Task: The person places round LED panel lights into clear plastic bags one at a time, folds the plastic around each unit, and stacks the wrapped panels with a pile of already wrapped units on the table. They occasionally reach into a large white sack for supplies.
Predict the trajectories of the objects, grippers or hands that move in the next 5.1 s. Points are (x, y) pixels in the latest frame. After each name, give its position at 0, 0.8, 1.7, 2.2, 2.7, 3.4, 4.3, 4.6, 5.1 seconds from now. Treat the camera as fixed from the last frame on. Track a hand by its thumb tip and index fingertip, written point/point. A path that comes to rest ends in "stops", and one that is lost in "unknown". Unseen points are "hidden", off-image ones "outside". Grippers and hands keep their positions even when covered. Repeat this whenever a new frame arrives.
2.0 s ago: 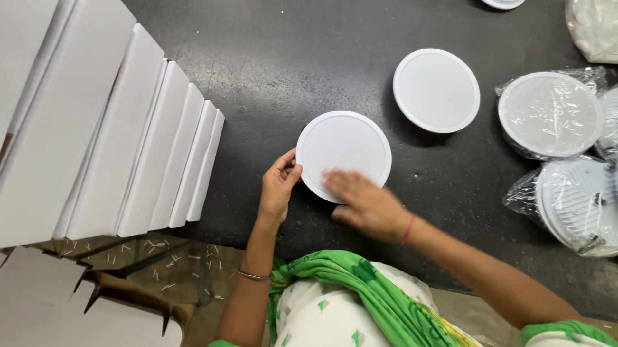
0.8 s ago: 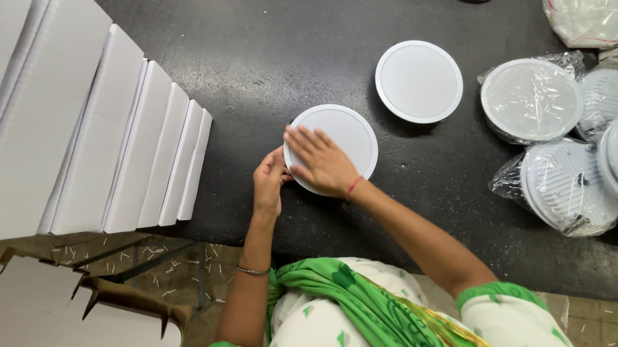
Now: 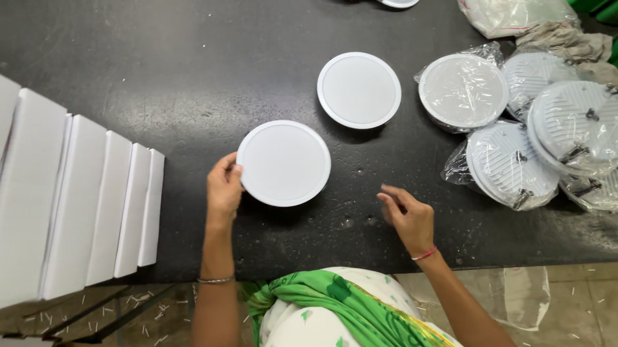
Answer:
round white LED panel light: (284, 163) (257, 160) stops
large white sack: (492, 299) (492, 299) (492, 299) (492, 299) (492, 299) (538, 330) outside outside (528, 296)
left hand: (240, 165)/(242, 156) (312, 108)/(323, 99) (324, 112)/(318, 102) (428, 164)/(414, 128) (425, 295)/(436, 277) (457, 290)/(435, 254) (523, 342)/(541, 323) (514, 290)/(509, 258) (546, 323)/(557, 287)
right hand: (386, 198)/(384, 186) (348, 133)/(335, 110) (373, 155)/(398, 137) (480, 308)/(473, 304) (537, 328)/(507, 302) outside (463, 278)/(463, 264) (517, 279)/(521, 268) outside

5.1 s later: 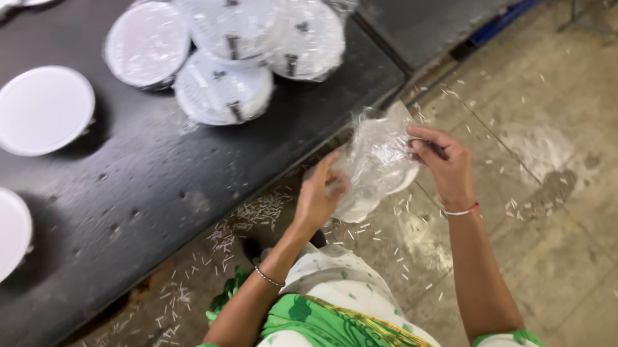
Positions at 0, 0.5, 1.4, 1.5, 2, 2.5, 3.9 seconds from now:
clear plastic bag: (377, 159) (170, 190) (136, 214) (174, 200) (163, 200) (151, 199) (157, 194)
left hand: (344, 189)/(335, 154) (147, 200)/(119, 175) (187, 250)/(185, 217) (216, 267)/(223, 229) (101, 219)/(100, 220) (102, 243)/(95, 247) (110, 238)/(107, 251)
right hand: (417, 142)/(414, 130) (225, 186)/(213, 186) (163, 211)/(151, 179) (156, 174)/(148, 145) (157, 199)/(121, 172) (183, 181)/(163, 161) (225, 174)/(226, 175)

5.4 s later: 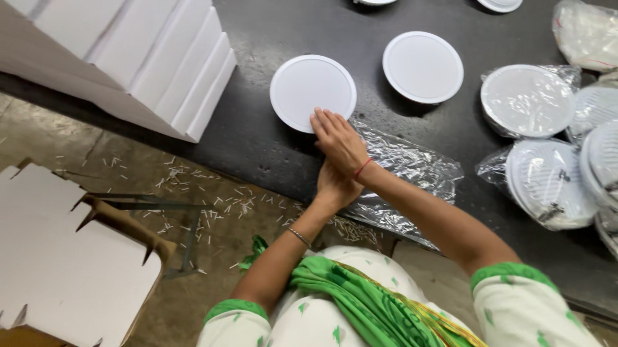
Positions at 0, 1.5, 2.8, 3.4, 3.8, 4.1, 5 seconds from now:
round white LED panel light: (313, 93) (431, 195) (364, 153) (362, 147) (367, 181) (366, 181) (374, 186)
clear plastic bag: (401, 180) (320, 129) (367, 154) (369, 151) (375, 167) (371, 168) (380, 175)
left hand: (365, 167)/(360, 141) (370, 158)/(364, 150) (410, 223)/(418, 180) (375, 168)/(387, 161) (336, 109)/(351, 127) (355, 154)/(361, 126) (384, 142)/(382, 126)
right hand: (319, 142)/(314, 116) (484, 214)/(473, 206) (401, 178)/(396, 173) (423, 178)/(406, 179) (424, 144)/(411, 138) (394, 142)/(378, 139) (387, 148)/(379, 152)

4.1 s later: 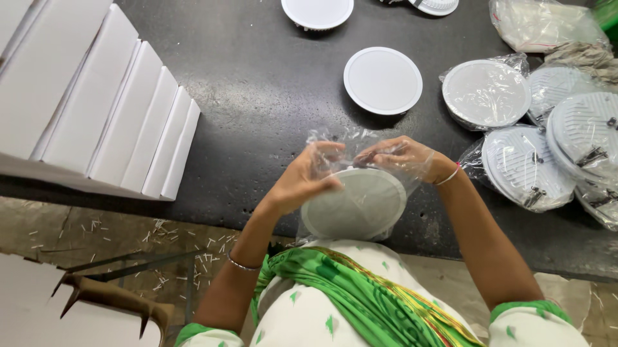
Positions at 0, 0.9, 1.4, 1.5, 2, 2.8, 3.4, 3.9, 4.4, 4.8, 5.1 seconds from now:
round white LED panel light: (354, 204) (364, 208) (361, 211) (361, 211) (359, 209) (494, 73) (488, 97) stops
clear plastic bag: (357, 190) (367, 195) (364, 200) (363, 201) (360, 203) (494, 73) (487, 95) stops
large white sack: (536, 301) (536, 301) (536, 301) (536, 301) (536, 301) (536, 301) (536, 301) (515, 299) (449, 309) outside outside
left hand: (338, 182)/(338, 150) (364, 164)/(358, 149) (371, 166)/(358, 154) (363, 172)/(357, 144) (344, 179)/(362, 168) (271, 182)/(260, 152) (339, 216)/(341, 193) (491, 330)/(505, 321) (444, 292)/(454, 279) outside/(542, 344) outside/(615, 346)
right hand: (373, 160)/(357, 158) (368, 165)/(361, 169) (363, 159)/(354, 170) (361, 161)/(354, 172) (363, 165)/(356, 170) (485, 108)/(493, 83) (548, 157)/(565, 144) (474, 318)/(497, 316) outside (487, 345)/(485, 338) (457, 334)/(455, 328)

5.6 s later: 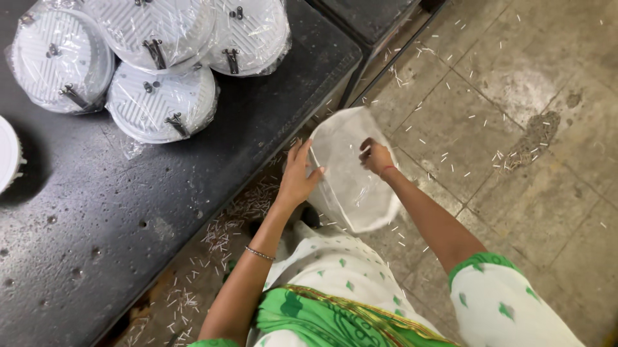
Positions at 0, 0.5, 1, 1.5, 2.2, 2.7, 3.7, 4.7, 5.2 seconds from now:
round white LED panel light: (4, 154) (4, 154) (4, 154) (4, 154) (4, 154) (4, 154) (4, 154) (117, 175) (117, 200)
clear plastic bag: (355, 178) (354, 162) (318, 146) (78, 216) outside (53, 239) (27, 291) outside outside
large white sack: (353, 170) (346, 150) (313, 172) stops
left hand: (322, 170)/(309, 139) (323, 173)/(310, 155) (266, 149)/(259, 138) outside outside outside (12, 272)/outside (25, 231)/(7, 226) (75, 213)/(44, 204)
right hand: (363, 153)/(358, 148) (366, 143)/(376, 146) (334, 115)/(334, 124) (86, 158)/(98, 153) outside outside (108, 250)/(98, 247) (123, 132)/(125, 140) (135, 167)/(132, 171)

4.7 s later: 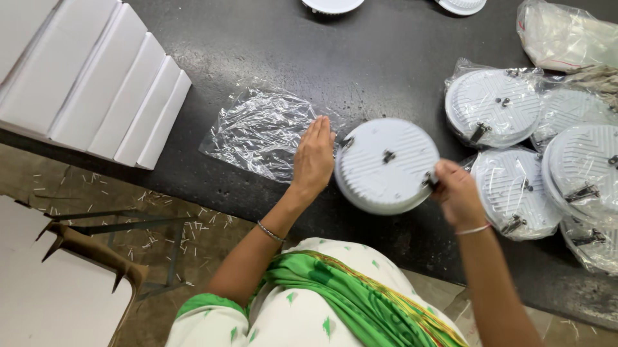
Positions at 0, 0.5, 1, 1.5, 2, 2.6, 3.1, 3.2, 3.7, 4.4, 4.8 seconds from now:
round white LED panel light: (388, 165) (363, 171) (329, 151) (317, 142) (349, 166) (350, 208) (351, 216) (349, 218) (350, 216) (362, 219) (391, 204)
clear plastic bag: (270, 133) (305, 128) (326, 152) (323, 146) (357, 151) (353, 198) (353, 203) (352, 204) (351, 206) (355, 213) (383, 200)
left hand: (332, 135)/(325, 118) (360, 161)/(358, 138) (382, 188)/(387, 159) (335, 200)/(342, 156) (316, 137)/(324, 148) (339, 163)/(337, 155) (364, 163)/(350, 146) (376, 176)/(355, 151) (351, 169)/(354, 159) (338, 172)/(355, 166) (333, 159)/(336, 150)
right hand: (440, 164)/(429, 166) (408, 180)/(398, 175) (386, 158)/(369, 164) (358, 150)/(356, 145) (440, 112)/(425, 111) (367, 174)/(353, 166) (360, 162)/(349, 157) (361, 163)/(349, 156) (360, 160)/(352, 157) (371, 200)/(361, 174) (423, 183)/(415, 170)

